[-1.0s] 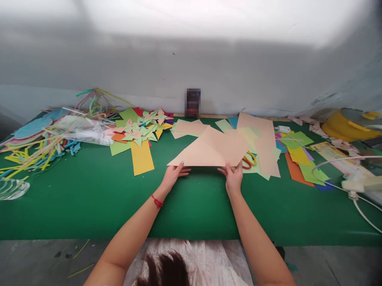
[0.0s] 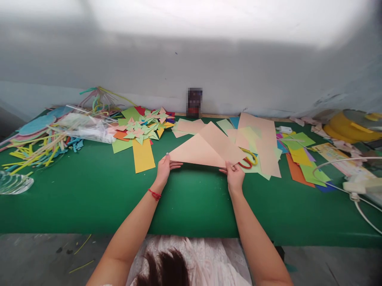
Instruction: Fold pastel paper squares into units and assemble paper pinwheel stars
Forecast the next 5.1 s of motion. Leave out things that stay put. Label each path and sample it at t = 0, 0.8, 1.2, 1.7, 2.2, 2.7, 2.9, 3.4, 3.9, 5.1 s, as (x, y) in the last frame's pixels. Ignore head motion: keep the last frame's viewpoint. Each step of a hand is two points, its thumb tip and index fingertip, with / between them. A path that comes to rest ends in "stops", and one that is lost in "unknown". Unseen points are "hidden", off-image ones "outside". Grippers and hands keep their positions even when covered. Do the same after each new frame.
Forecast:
peach paper sheet with diagonal fold: (207, 149) (195, 157) (192, 157) (193, 158) (193, 156) (193, 159) (192, 161) (194, 164) (196, 157) (212, 154)
left hand: (170, 153)/(176, 157) (183, 166)/(186, 159) (183, 154)/(184, 153) (182, 150)/(181, 153) (182, 150)/(180, 153) (180, 150)/(179, 153) (179, 150)/(182, 152) (177, 144)/(179, 152) (197, 139)/(202, 141) (202, 149)/(205, 142)
right hand: (227, 162)/(226, 161) (216, 154)/(216, 152) (211, 154)/(210, 151) (214, 152)/(213, 153) (216, 152)/(213, 152) (217, 153)/(216, 154) (218, 153)/(215, 154) (219, 151)/(214, 151) (210, 133)/(204, 123) (201, 143)/(199, 138)

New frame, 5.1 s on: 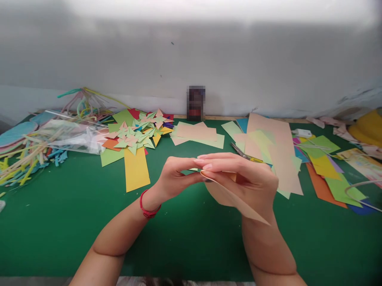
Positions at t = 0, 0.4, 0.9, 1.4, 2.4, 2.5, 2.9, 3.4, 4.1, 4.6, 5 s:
peach paper sheet with diagonal fold: (227, 195) (217, 179) (218, 167) (219, 169) (210, 171) (204, 173) (200, 169) (194, 192) (188, 214) (193, 191) (198, 180)
left hand: (209, 179)/(213, 168) (197, 166)/(200, 162) (193, 170)/(196, 159) (190, 170)/(194, 168) (183, 166)/(181, 165) (177, 159)/(177, 158) (186, 152)/(186, 155) (196, 156)/(194, 161) (203, 161)/(202, 167) (205, 161)/(193, 173) (198, 163)/(182, 171)
right hand: (209, 176)/(205, 173) (251, 211)/(208, 153) (215, 164)/(211, 158) (219, 164)/(210, 162) (210, 167)/(205, 167) (206, 168)/(201, 169) (204, 161)/(202, 159) (215, 157)/(210, 150) (208, 158)/(206, 161) (216, 148)/(214, 151) (228, 141)/(227, 142)

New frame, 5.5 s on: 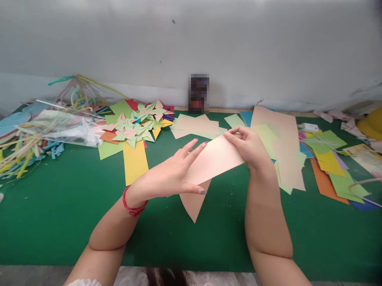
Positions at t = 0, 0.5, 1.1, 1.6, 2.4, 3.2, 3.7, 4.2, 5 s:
peach paper sheet with diagonal fold: (207, 168) (200, 159) (194, 170) (192, 162) (202, 171) (198, 166) (194, 167) (191, 166) (190, 163)
left hand: (205, 193)/(207, 145) (183, 153)/(182, 127) (180, 162)/(178, 165) (210, 180)/(218, 166) (174, 154)/(177, 148) (189, 179)/(193, 180) (207, 186)/(216, 173) (208, 186)/(214, 170) (205, 179)/(211, 166)
right hand: (225, 134)/(226, 138) (232, 137)/(233, 139) (225, 156)/(227, 156) (220, 157)/(224, 158) (231, 155)/(228, 153) (228, 155)/(226, 153) (224, 154)/(221, 153) (217, 160)/(217, 161) (209, 149)/(208, 133)

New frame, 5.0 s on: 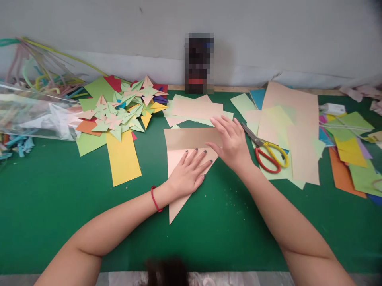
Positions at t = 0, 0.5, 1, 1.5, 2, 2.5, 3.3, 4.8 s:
peach paper sheet with diagonal fold: (187, 159) (185, 168) (189, 167) (185, 171) (186, 168) (185, 162) (188, 166) (187, 169)
left hand: (205, 176)/(212, 161) (204, 176)/(212, 162) (189, 170)/(195, 160) (180, 176)/(183, 161) (192, 205)/(198, 184) (191, 189)/(199, 174) (188, 175)/(181, 155) (185, 173)/(181, 155)
right hand: (211, 141)/(210, 122) (208, 156)/(202, 154) (209, 168)/(198, 160) (197, 168)/(185, 153) (203, 163)/(188, 148) (197, 161)/(190, 146) (198, 160)/(194, 144) (190, 169)/(184, 153)

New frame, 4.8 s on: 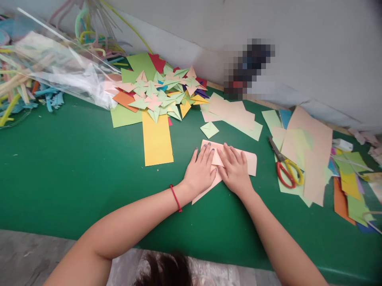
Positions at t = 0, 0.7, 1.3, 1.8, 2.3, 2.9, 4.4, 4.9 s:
left hand: (216, 168)/(214, 150) (218, 168)/(215, 150) (218, 168)/(213, 149) (218, 167)/(214, 147) (218, 167)/(215, 147) (216, 167)/(216, 147) (207, 147)/(213, 144) (207, 143)/(209, 141)
right hand: (219, 165)/(218, 149) (218, 166)/(218, 150) (219, 166)/(218, 150) (219, 166)/(218, 150) (219, 166)/(218, 150) (220, 169)/(220, 151) (267, 161)/(263, 147) (262, 160)/(256, 163)

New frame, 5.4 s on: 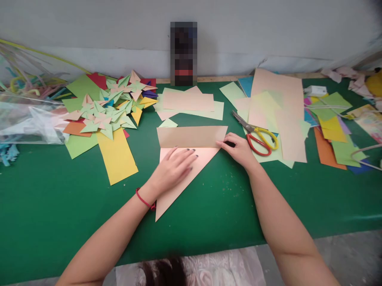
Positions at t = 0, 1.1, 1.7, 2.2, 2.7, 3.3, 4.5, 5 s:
peach paper sheet with diagonal fold: (182, 159) (184, 163) (184, 162) (189, 164) (201, 125) (193, 131) (183, 128) (187, 130)
red and yellow scissors: (253, 133) (253, 133) (253, 133) (253, 133) (253, 133) (253, 133) (263, 126) (225, 138)
left hand: (188, 169)/(198, 159) (176, 174)/(174, 157) (195, 193)/(198, 174) (189, 187)/(196, 173) (196, 173)/(192, 160) (195, 153)/(197, 153) (189, 152)/(183, 149) (184, 150)/(182, 145)
right hand: (219, 143)/(219, 146) (215, 149)/(215, 146) (215, 150)/(214, 145) (220, 151)/(215, 150) (228, 150)/(225, 148) (210, 160)/(211, 148) (248, 132)/(241, 136) (216, 147)/(218, 146)

